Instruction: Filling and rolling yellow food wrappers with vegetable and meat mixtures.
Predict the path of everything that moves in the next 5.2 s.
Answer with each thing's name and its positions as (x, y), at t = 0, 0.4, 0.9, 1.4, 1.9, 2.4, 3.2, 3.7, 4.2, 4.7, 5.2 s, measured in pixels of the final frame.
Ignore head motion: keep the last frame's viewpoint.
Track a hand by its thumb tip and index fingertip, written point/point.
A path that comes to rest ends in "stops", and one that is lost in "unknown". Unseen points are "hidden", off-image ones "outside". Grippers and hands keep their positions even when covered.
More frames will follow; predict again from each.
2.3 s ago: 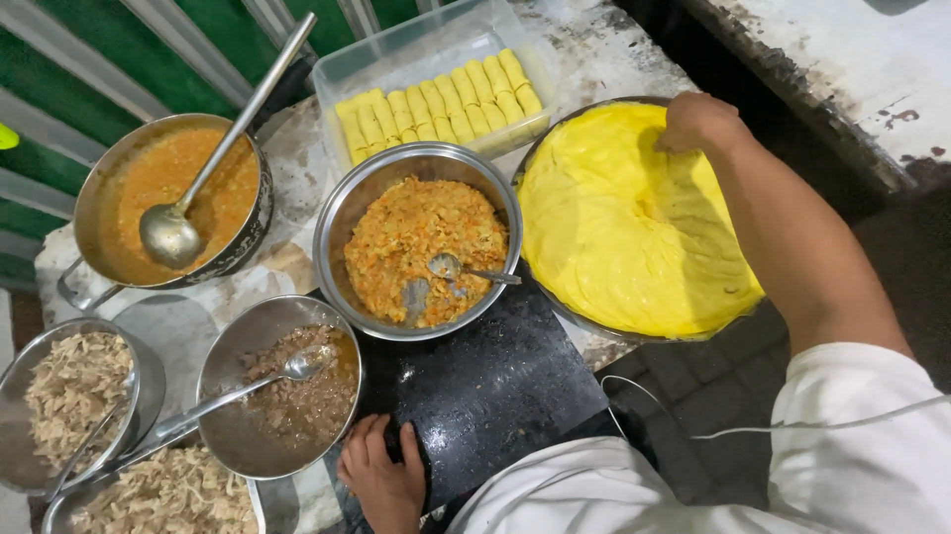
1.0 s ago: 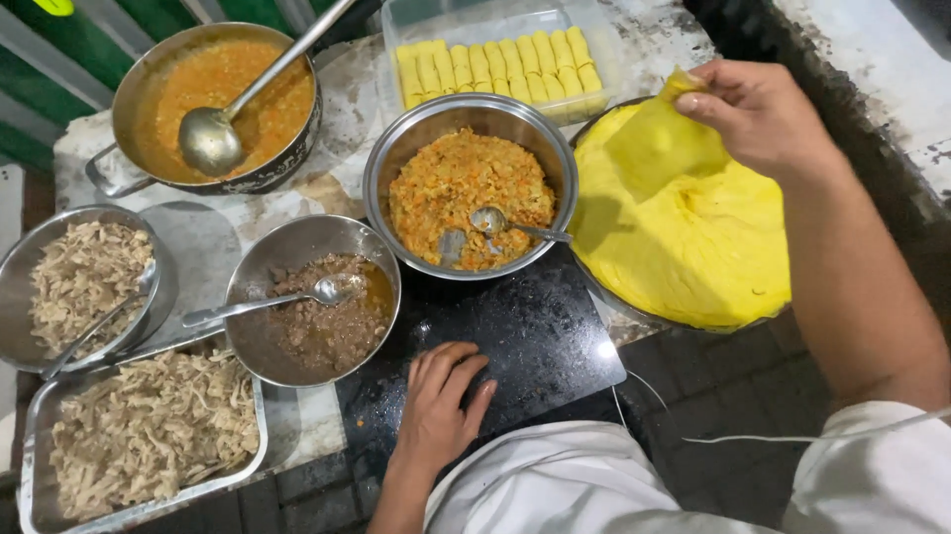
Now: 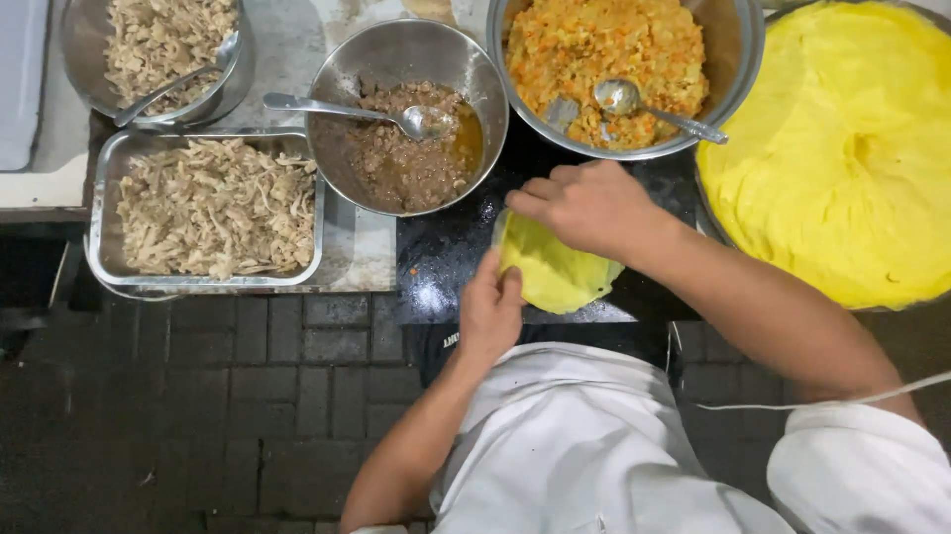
thin yellow wrapper: (557, 261) (536, 241) stops
small metal spoon: (654, 111) (654, 111) (646, 106) (651, 75) (617, 134) (622, 122) (589, 274) (596, 236) (606, 273) (599, 279) (690, 123)
scoop of orange vegetable filling: hidden hidden hidden hidden hidden (593, 112) (570, 263) (571, 224) (568, 269) (578, 266) (552, 271)
left hand: (516, 272)/(515, 254) (489, 276)/(470, 244) (514, 330)/(515, 305) (501, 271)/(493, 253) (498, 267)/(490, 248) (497, 265)/(494, 245) (564, 279)/(574, 258) (558, 287)/(560, 263) (550, 285)/(542, 269) (572, 270)/(574, 263) (539, 276)/(545, 267)
right hand: (537, 200)/(525, 206) (550, 231)/(546, 214) (656, 128)/(672, 118) (697, 90)/(693, 87) (629, 133)/(624, 140) (655, 116)/(641, 116) (608, 276)/(633, 296) (620, 246)/(638, 268) (631, 277)/(621, 278) (611, 281)/(604, 282) (708, 142)/(708, 139)

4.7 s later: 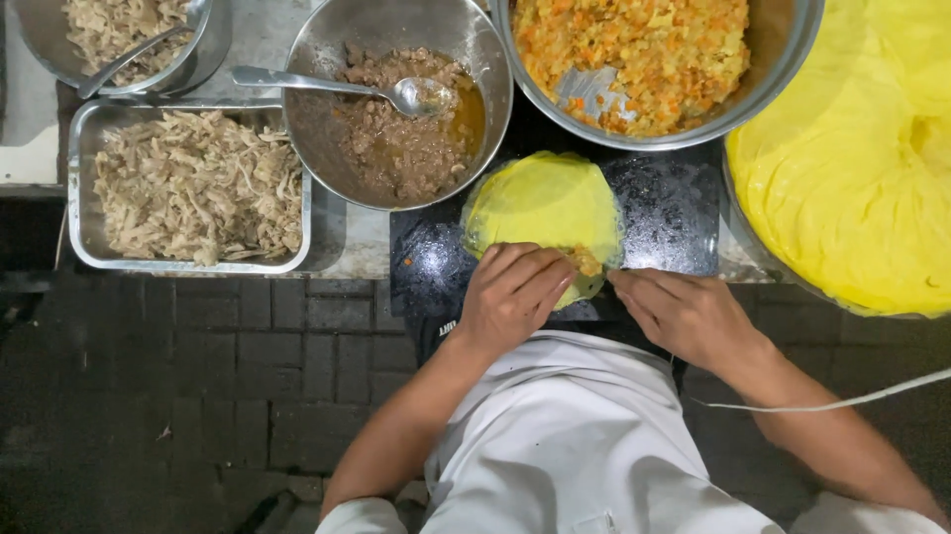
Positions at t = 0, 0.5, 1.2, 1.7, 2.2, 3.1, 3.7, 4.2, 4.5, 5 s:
small metal spoon: (603, 274) (718, 101) (664, 105) stops
scoop of orange vegetable filling: (581, 263) (553, 265) (541, 273) (541, 275) (556, 271) (545, 274) stops
left hand: (573, 271)/(575, 264) (537, 273)/(544, 265) (548, 289)/(547, 253) (544, 288)/(541, 266) (552, 288)/(552, 270) (494, 273)/(504, 270) (436, 248)/(440, 237) (427, 228)/(410, 218) stops
right hand: (615, 283)/(607, 283) (737, 128)/(738, 125) (553, 282)/(547, 256) (560, 286)/(554, 274) (573, 280)/(568, 271) (826, 85)/(874, 37) (394, 171)/(375, 168) (381, 180)/(366, 176) (403, 194)/(406, 197) (401, 201)/(397, 204)

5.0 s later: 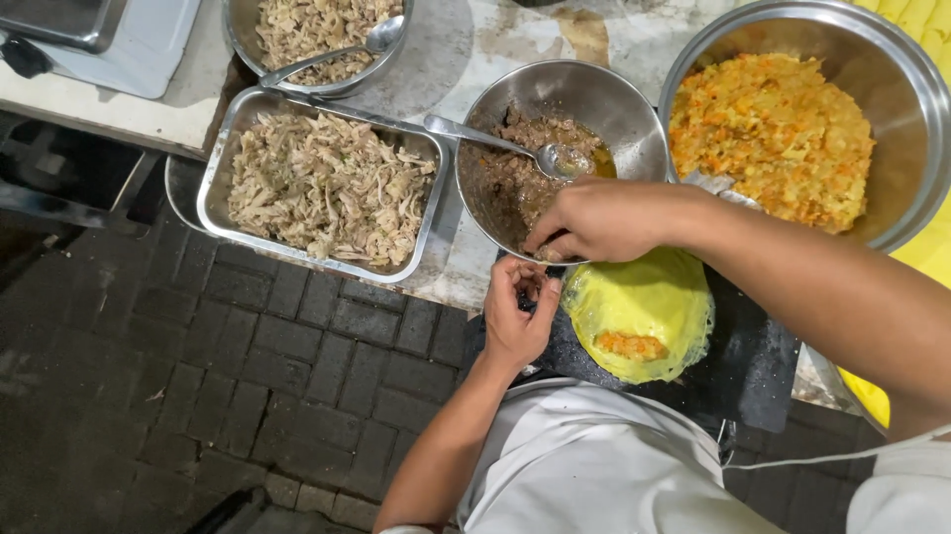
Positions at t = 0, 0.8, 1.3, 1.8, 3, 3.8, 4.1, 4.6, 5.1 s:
pinch of brown minced meat: (548, 254) (550, 253) hidden hidden (637, 331) stops
left hand: (548, 280)/(532, 264) (557, 280)/(535, 266) (546, 262)/(523, 270) (551, 262)/(523, 267) (628, 331)/(639, 329) (617, 333)/(639, 324) (627, 333)/(640, 331) (634, 337)/(637, 325) (620, 336)/(628, 325)
right hand: (551, 255)/(537, 254) (544, 251)/(547, 264) (560, 264)/(544, 271) (558, 256)/(541, 260) (666, 338)/(653, 334) (684, 347)/(677, 333) (674, 345)/(664, 330) (668, 340)/(663, 329) (723, 347)/(718, 330)

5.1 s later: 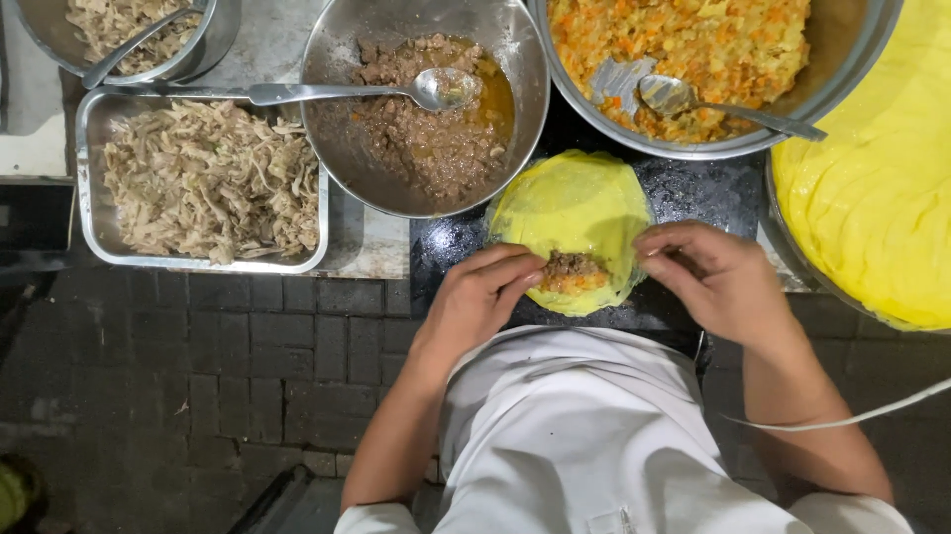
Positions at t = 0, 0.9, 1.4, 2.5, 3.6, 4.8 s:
thin yellow wrapper: (569, 231) (569, 231) (572, 225) (569, 213) stops
left hand: (540, 277)/(547, 264) (556, 309)/(556, 306) (575, 293)/(568, 281) (569, 268)/(571, 243) (517, 273)/(511, 260) (562, 274)/(582, 251)
right hand: (653, 264)/(646, 246) (575, 254)/(570, 239) (589, 302)/(597, 294) (578, 267)/(567, 237) (639, 262)/(637, 258) (582, 278)/(570, 233)

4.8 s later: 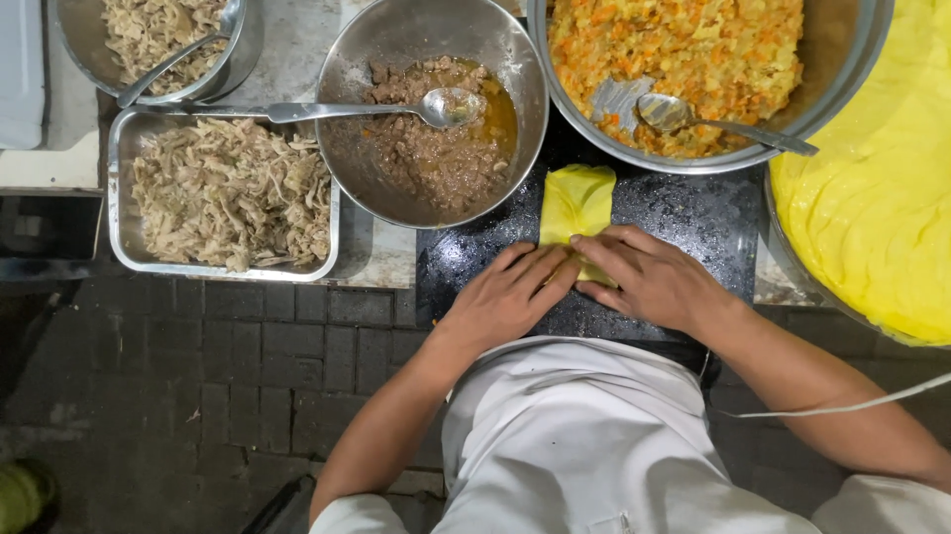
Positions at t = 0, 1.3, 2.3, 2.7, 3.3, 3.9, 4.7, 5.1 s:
thin yellow wrapper: (576, 223) (580, 212) (583, 190) (581, 209) (589, 277) (588, 274) (586, 260) (599, 257)
left hand: (563, 282)/(583, 260) (561, 227)/(564, 208) (571, 194)/(567, 180) (579, 234)/(573, 205) (578, 296)/(574, 271) (579, 303)/(573, 264) (581, 269)/(561, 253) (588, 269)/(582, 245)
right hand: (585, 288)/(572, 243) (592, 223)/(597, 204) (598, 224)/(588, 199) (598, 233)/(591, 209) (581, 261)/(587, 251) (590, 248)/(594, 240) (599, 276)/(596, 257) (601, 263)/(598, 242)

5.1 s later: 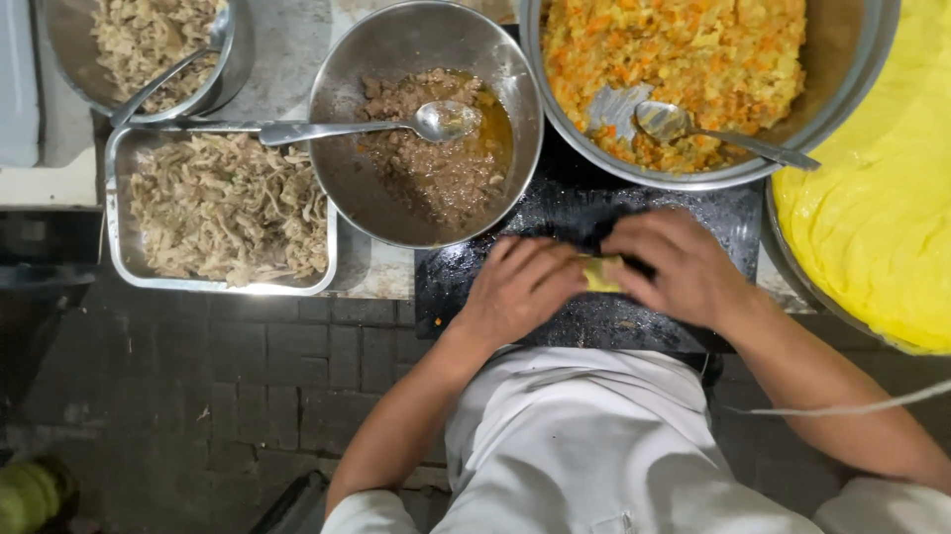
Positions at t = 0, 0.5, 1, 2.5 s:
thin yellow wrapper: (597, 273) (589, 258) (585, 273) outside
left hand: (587, 284)/(581, 259) (583, 277)/(580, 235) (574, 289)/(567, 244) (571, 239)/(575, 196)
right hand: (600, 276)/(597, 254) (601, 270)/(594, 237) (596, 289)/(579, 227) outside

